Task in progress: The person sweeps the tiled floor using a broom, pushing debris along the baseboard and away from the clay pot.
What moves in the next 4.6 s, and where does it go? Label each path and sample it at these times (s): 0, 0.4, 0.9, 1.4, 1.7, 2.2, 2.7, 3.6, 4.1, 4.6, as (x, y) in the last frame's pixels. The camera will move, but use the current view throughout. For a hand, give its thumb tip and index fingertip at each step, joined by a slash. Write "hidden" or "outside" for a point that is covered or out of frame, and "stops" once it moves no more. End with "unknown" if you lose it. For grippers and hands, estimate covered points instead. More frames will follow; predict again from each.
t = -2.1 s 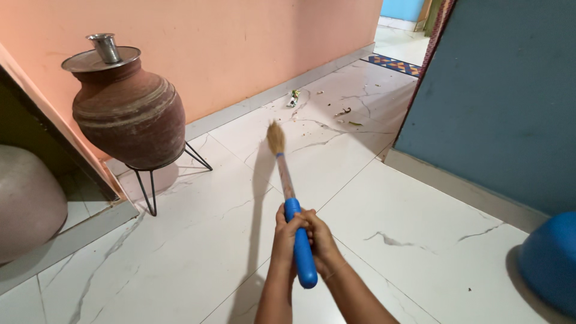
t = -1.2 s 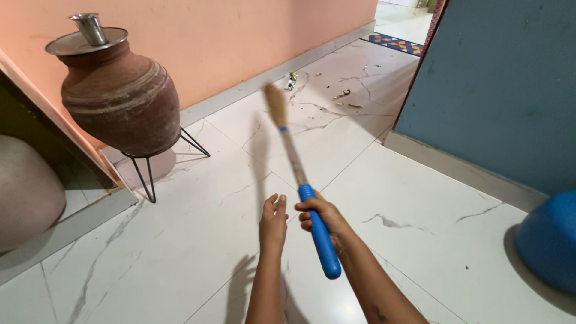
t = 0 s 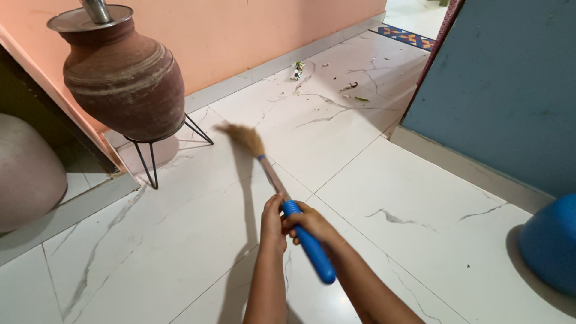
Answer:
grass broom with blue handle: (273, 178) (267, 183) (275, 170) (266, 181) (258, 184) (263, 184) (254, 182) (267, 158) (295, 164) (265, 172)
left hand: (278, 195)/(280, 195) (279, 196)/(274, 192) (265, 199)/(262, 197) (267, 201)/(262, 199) (266, 203)/(260, 203) (268, 202)/(257, 201) (270, 204)/(260, 203) (275, 205)/(267, 203) (280, 205)/(276, 204) (275, 200)/(277, 202)
right hand: (289, 222)/(282, 211) (285, 212)/(281, 207) (283, 226)/(293, 199) (279, 237)/(283, 209) (283, 224)/(276, 206) (274, 246)/(280, 213) (285, 237)/(280, 213) (291, 218)/(291, 190) (308, 196)/(309, 194) (311, 200)/(305, 200)

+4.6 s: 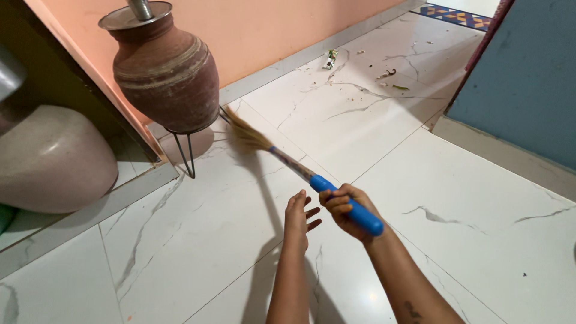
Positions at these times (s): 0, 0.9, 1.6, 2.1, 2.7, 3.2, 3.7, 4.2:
grass broom with blue handle: (292, 164) (320, 153) (386, 154) (400, 142) (425, 138) (425, 139) (411, 136) (399, 146)
left hand: (302, 192)/(304, 195) (302, 190)/(293, 191) (309, 192)/(305, 191) (329, 201)/(326, 199) (384, 202)/(377, 200) (406, 170)/(386, 166) (385, 172)/(380, 177) (395, 165)/(402, 178)
right hand: (338, 192)/(332, 193) (330, 204)/(333, 184) (360, 189)/(370, 177) (383, 182)/(387, 170) (395, 174)/(406, 162) (395, 168)/(403, 159) (399, 171)/(401, 161) (395, 185)/(398, 170)

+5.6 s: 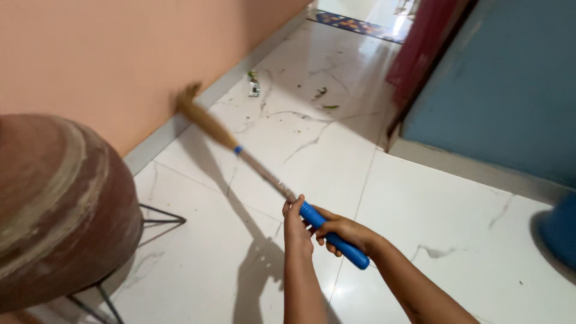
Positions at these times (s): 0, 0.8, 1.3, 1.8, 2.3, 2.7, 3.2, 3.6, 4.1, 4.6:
grass broom with blue handle: (267, 176) (312, 145) (295, 181) (344, 149) (351, 203) (372, 146) (304, 163) (327, 139) (305, 153) (271, 211)
left hand: (301, 195)/(293, 194) (328, 194)/(318, 195) (301, 201)/(292, 202) (321, 211)/(317, 211) (333, 208)/(328, 206) (334, 208)/(331, 205) (308, 196)/(311, 197) (318, 178)/(330, 186) (302, 182)/(305, 186) (300, 214)/(298, 218)
right hand: (319, 233)/(305, 207) (331, 180)/(324, 175) (330, 221)/(326, 204) (364, 199)/(369, 183) (398, 247)/(395, 229) (387, 195)/(393, 184) (351, 176)/(337, 183) (341, 199)/(337, 193) (323, 209)/(314, 200) (334, 257)/(320, 228)

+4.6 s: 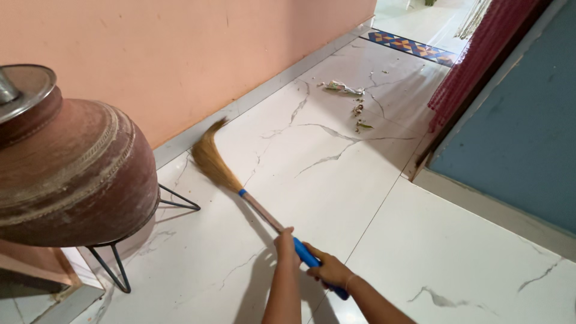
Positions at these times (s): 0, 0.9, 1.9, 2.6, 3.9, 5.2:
grass broom with blue handle: (264, 213) (394, 172) (360, 165) (370, 158) (351, 197) (314, 154)
left hand: (292, 223)/(291, 227) (329, 220)/(327, 219) (325, 208)/(332, 213) (313, 204)/(318, 205) (310, 211)/(309, 211) (289, 209)/(293, 207)
right hand: (309, 270)/(305, 240) (361, 215)/(367, 212) (350, 195)/(349, 205) (343, 197)/(342, 204) (375, 251)/(383, 233) (318, 218)/(326, 197)

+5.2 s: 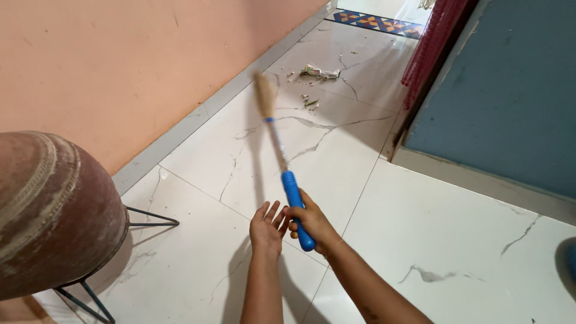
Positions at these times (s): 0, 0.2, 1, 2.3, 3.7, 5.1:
grass broom with blue handle: (278, 147) (237, 168) (288, 130) (277, 172) (248, 154) (262, 167)
left hand: (263, 206)/(269, 203) (257, 205)/(268, 201) (272, 198)/(279, 192) (288, 197)/(291, 195) (271, 179)/(287, 176) (296, 187)/(282, 181)
right hand: (290, 213)/(298, 189) (296, 191)/(295, 200) (324, 194)/(322, 167) (346, 173)/(319, 185) (292, 195)/(293, 200) (297, 198)/(300, 205)

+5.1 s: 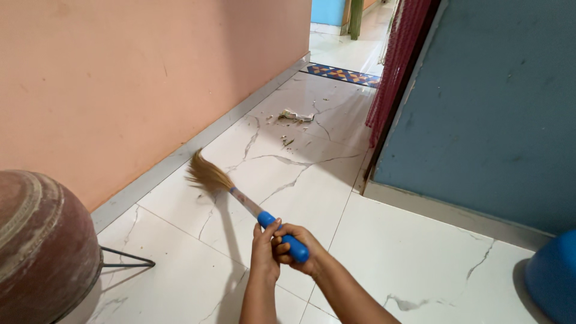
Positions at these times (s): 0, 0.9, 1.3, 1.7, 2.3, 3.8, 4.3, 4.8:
grass broom with blue handle: (248, 203) (266, 182) (289, 153) (314, 154) (292, 191) (231, 136) (279, 133) (291, 137)
left hand: (278, 221)/(266, 217) (287, 199)/(287, 200) (305, 196)/(291, 189) (325, 186)/(310, 184) (329, 221)/(324, 223) (220, 180)/(225, 184) (271, 166)/(268, 171) (287, 161)/(279, 166)
right hand: (279, 231)/(282, 237) (292, 206)/(289, 210) (307, 202)/(298, 189) (332, 188)/(322, 181) (329, 232)/(322, 220) (246, 169)/(247, 169) (287, 160)/(286, 159) (297, 164)/(299, 163)

